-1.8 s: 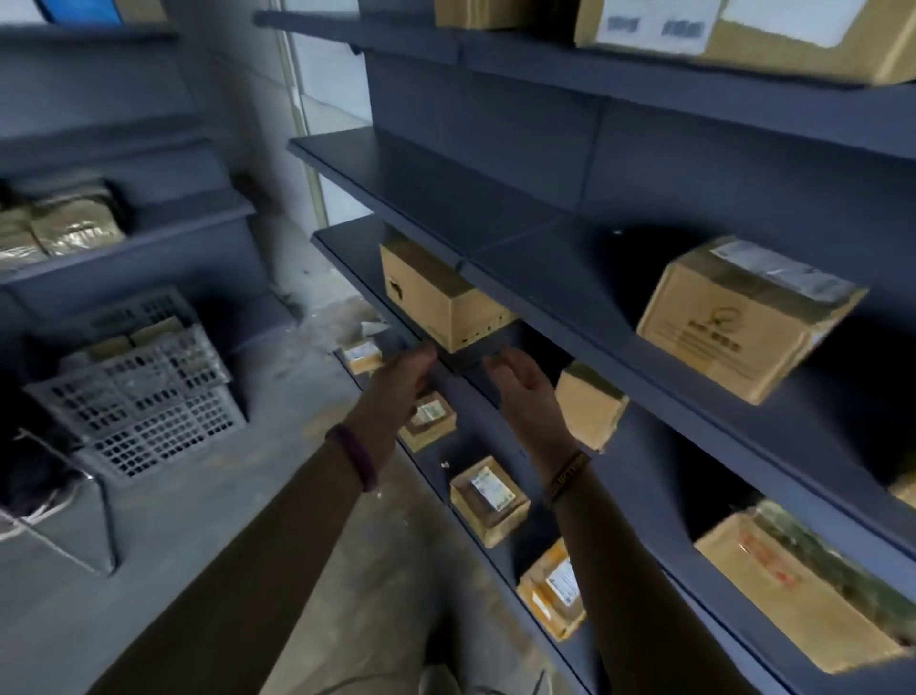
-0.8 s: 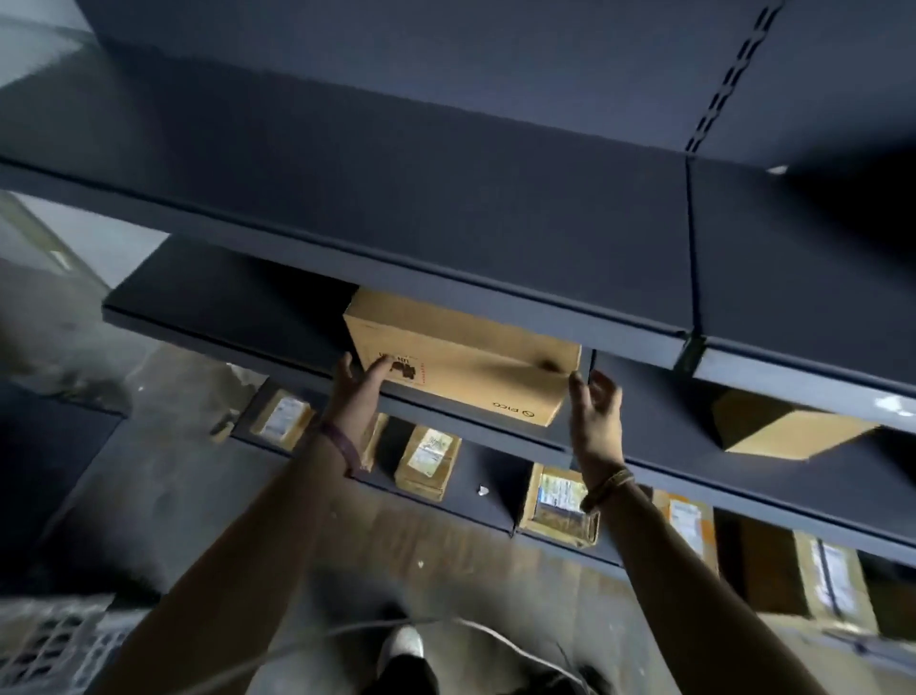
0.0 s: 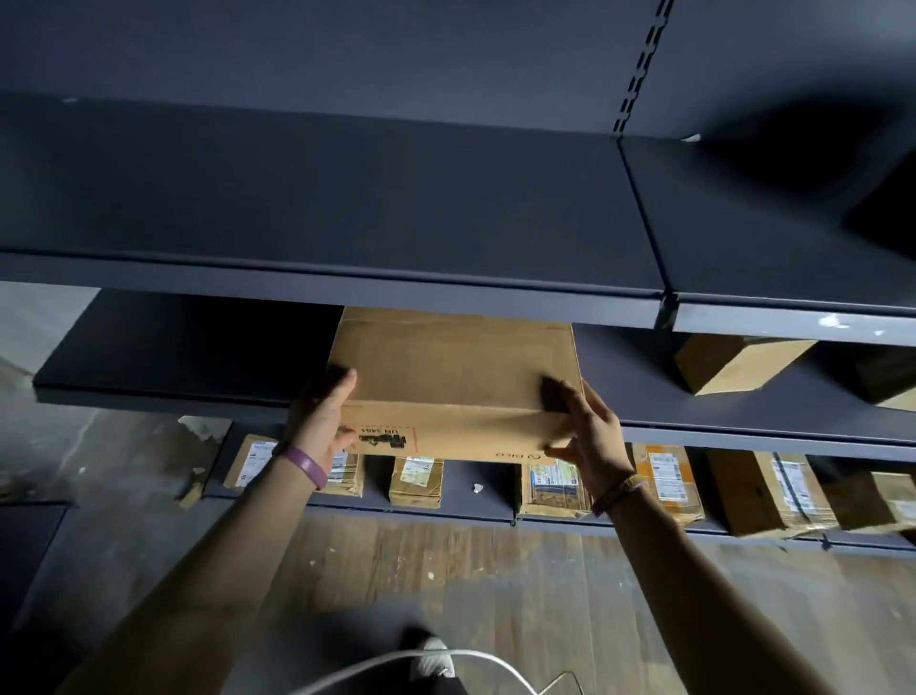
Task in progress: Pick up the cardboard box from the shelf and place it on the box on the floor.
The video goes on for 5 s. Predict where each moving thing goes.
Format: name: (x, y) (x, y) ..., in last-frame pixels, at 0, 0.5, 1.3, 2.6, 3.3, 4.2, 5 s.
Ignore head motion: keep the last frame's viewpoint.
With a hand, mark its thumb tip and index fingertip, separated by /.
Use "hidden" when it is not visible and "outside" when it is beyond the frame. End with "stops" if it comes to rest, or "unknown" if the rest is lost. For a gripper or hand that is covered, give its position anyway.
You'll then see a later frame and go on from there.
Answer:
PICO cardboard box: (455, 384) (516, 520) (562, 621) (523, 586) (570, 508) (522, 569) outside
left hand: (359, 374)/(348, 382) (400, 600)/(390, 589) outside outside/(275, 652) outside/(327, 663) outside outside
right hand: (561, 382)/(555, 373) (714, 607)/(696, 553) outside/(792, 613) outside (860, 636)/(816, 599) outside/(699, 611) outside

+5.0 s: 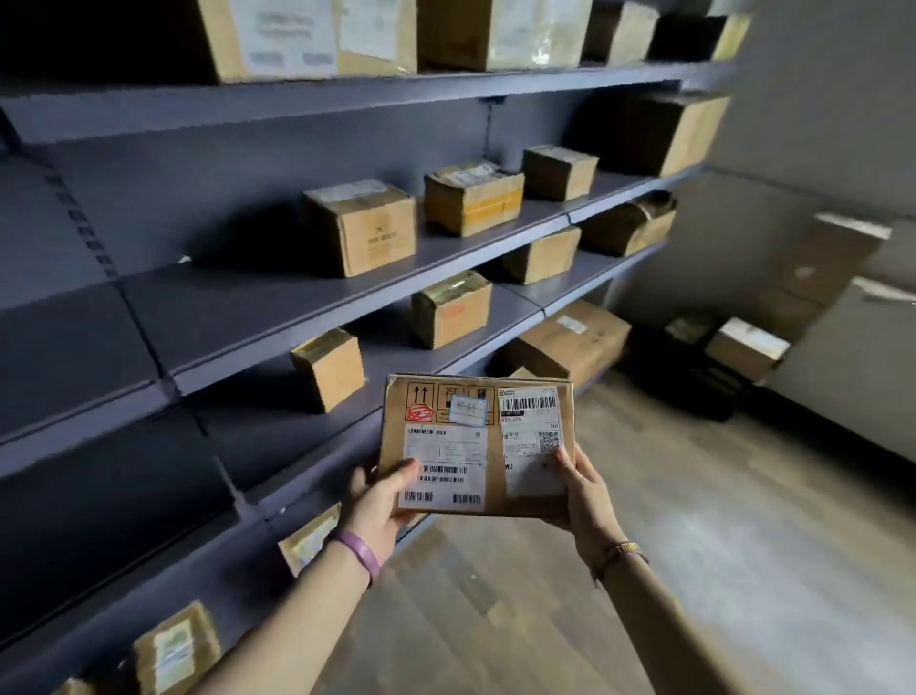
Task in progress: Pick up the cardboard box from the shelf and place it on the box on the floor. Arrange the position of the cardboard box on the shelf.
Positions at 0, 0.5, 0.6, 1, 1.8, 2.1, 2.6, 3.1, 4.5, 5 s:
PICO cardboard box: (477, 446) (677, 399) (703, 385) (779, 316) (811, 244) (817, 243) (814, 262) (804, 274) hidden hidden
left hand: (421, 470)/(401, 459) (627, 396)/(604, 387) (656, 381)/(631, 374) (736, 312)/(708, 310) (780, 238)/(766, 239) (791, 236)/(779, 237) (794, 255)/(787, 255) (785, 267)/(779, 269) (666, 189)/(653, 192) (620, 249)/(612, 250)
right hand: (549, 446)/(539, 435) (754, 422)/(743, 410) (776, 406)/(765, 397) (844, 334)/(838, 325) (857, 253)/(852, 253) (856, 253)/(852, 253) (843, 273)/(838, 272) (831, 284)/(828, 283) (669, 191)/(654, 187) (615, 244)/(591, 241)

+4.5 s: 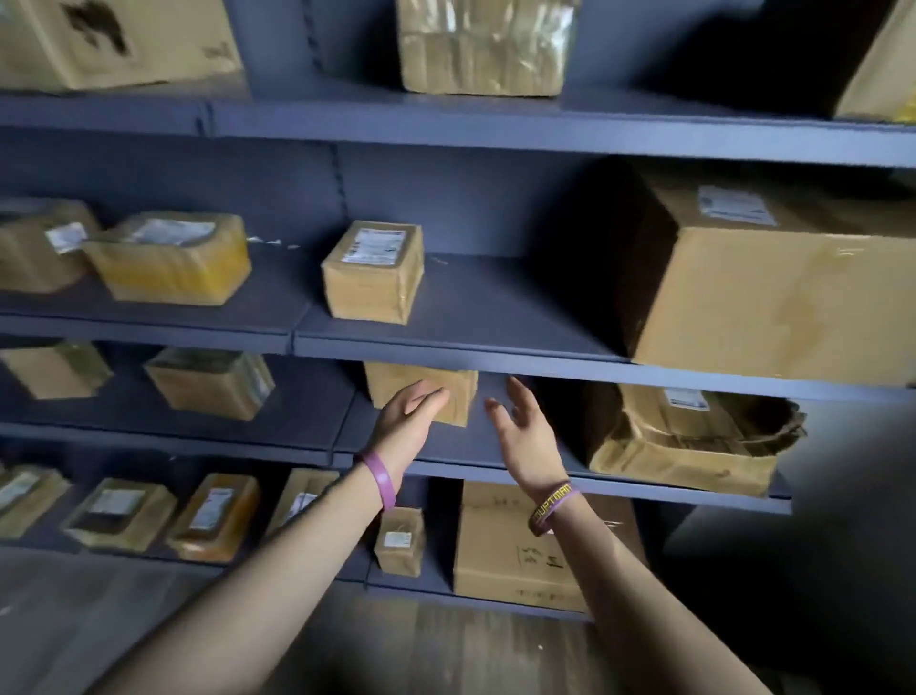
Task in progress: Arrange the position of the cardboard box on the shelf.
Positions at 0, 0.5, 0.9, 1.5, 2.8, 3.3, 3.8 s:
small cardboard box: (57, 368) (57, 368) (57, 368) (57, 368) outside outside outside
left hand: (448, 389)/(441, 381) (58, 430)/(80, 424) outside outside outside outside outside
right hand: (487, 399)/(506, 375) (120, 420)/(137, 391) outside (19, 397)/(52, 384) outside outside outside

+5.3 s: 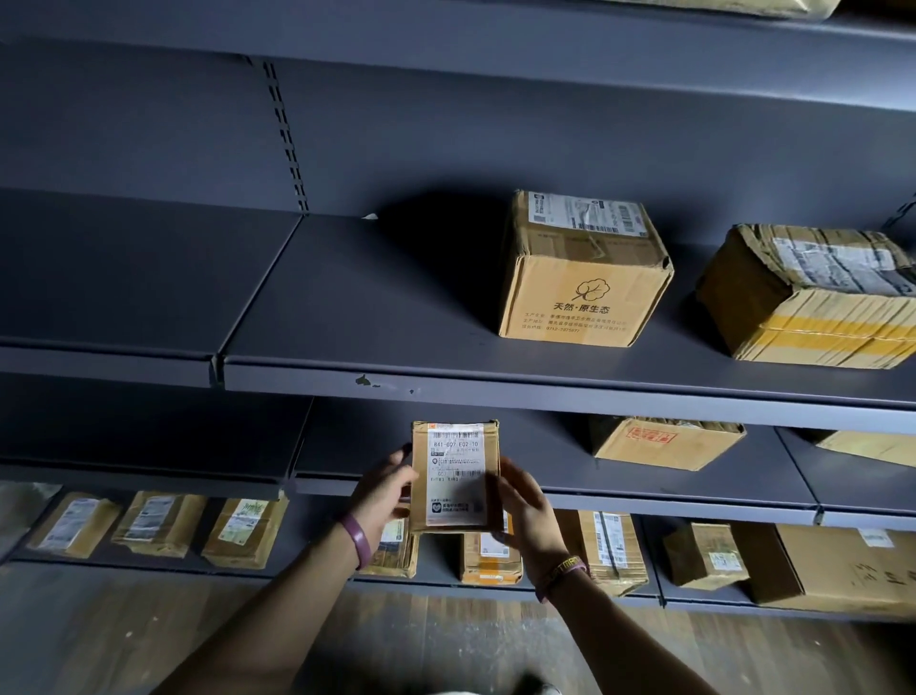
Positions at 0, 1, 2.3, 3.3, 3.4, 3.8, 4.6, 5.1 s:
small cardboard box: (455, 476) (456, 439) stops
taped cardboard box with red stamp: (666, 441) (666, 441) (674, 489) (693, 520) (706, 526) (704, 506) (682, 520) (666, 486)
left hand: (418, 471)/(421, 454) (439, 481)/(443, 477) (655, 540)/(634, 534) (623, 574)/(620, 517) (662, 579)/(675, 529) (674, 573)/(709, 507) (591, 479)/(609, 501) (623, 476)/(619, 482)
right hand: (494, 486)/(489, 469) (528, 476)/(536, 452) (752, 556)/(755, 534) (783, 521)/(779, 482) (785, 527)/(775, 487) (768, 536)/(767, 516) (801, 509)/(757, 500) (734, 505)/(726, 488)

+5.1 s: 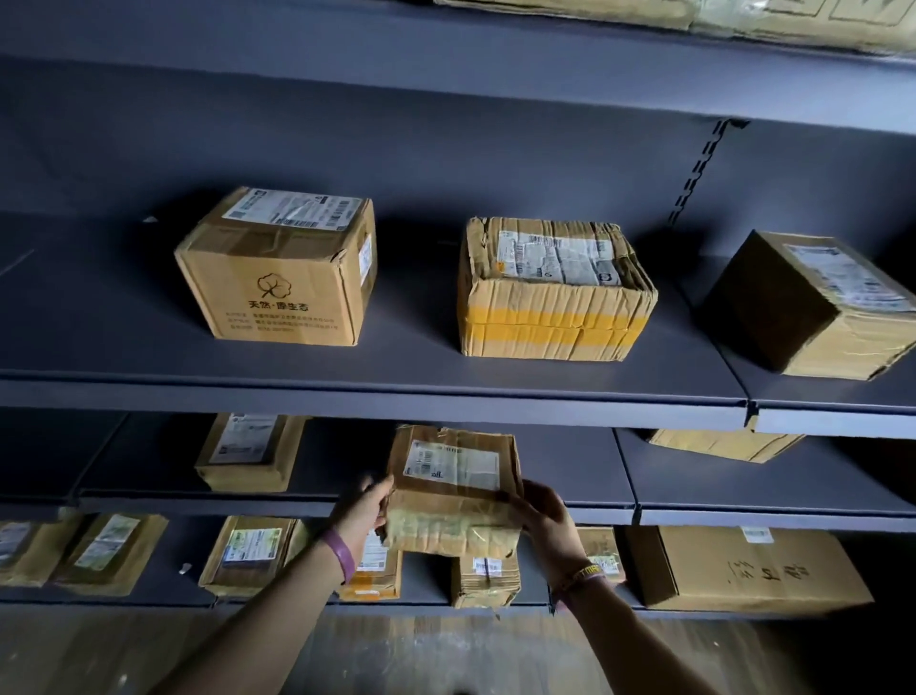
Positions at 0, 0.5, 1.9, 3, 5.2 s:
taped cardboard box with red stamp: (454, 490) (462, 462) (489, 459) stops
medium plain cardboard box with label: (723, 444) (723, 444) (767, 452) (880, 542) (771, 473)
left hand: (390, 481)/(396, 488) (412, 453)/(409, 443) (707, 446)/(688, 438) (788, 583)/(818, 548) (689, 458)/(680, 456)
right hand: (509, 507)/(512, 490) (515, 473)/(515, 448) (799, 465)/(803, 466) (890, 568)/(875, 548) (807, 463)/(793, 461)

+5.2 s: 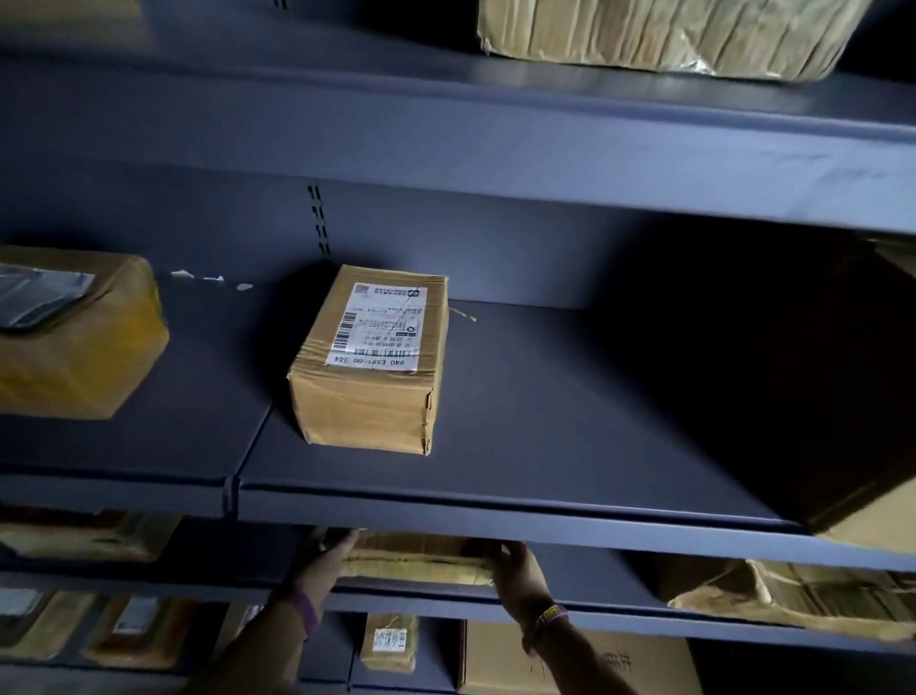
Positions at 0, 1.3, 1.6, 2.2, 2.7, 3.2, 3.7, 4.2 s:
medium plain cardboard box with label: (418, 557) (444, 541) stops
crushed, torn cardboard box: (794, 595) (794, 595) (814, 588) (876, 691) outside (874, 607) (884, 604) outside
left hand: (354, 531)/(351, 528) (784, 583)/(695, 555) (764, 567)/(701, 545) outside outside (775, 586)/(704, 553) (784, 576)/(716, 550) outside/(644, 683)
right hand: (483, 544)/(474, 540) outside outside outside outside outside outside (790, 669)/(765, 614)

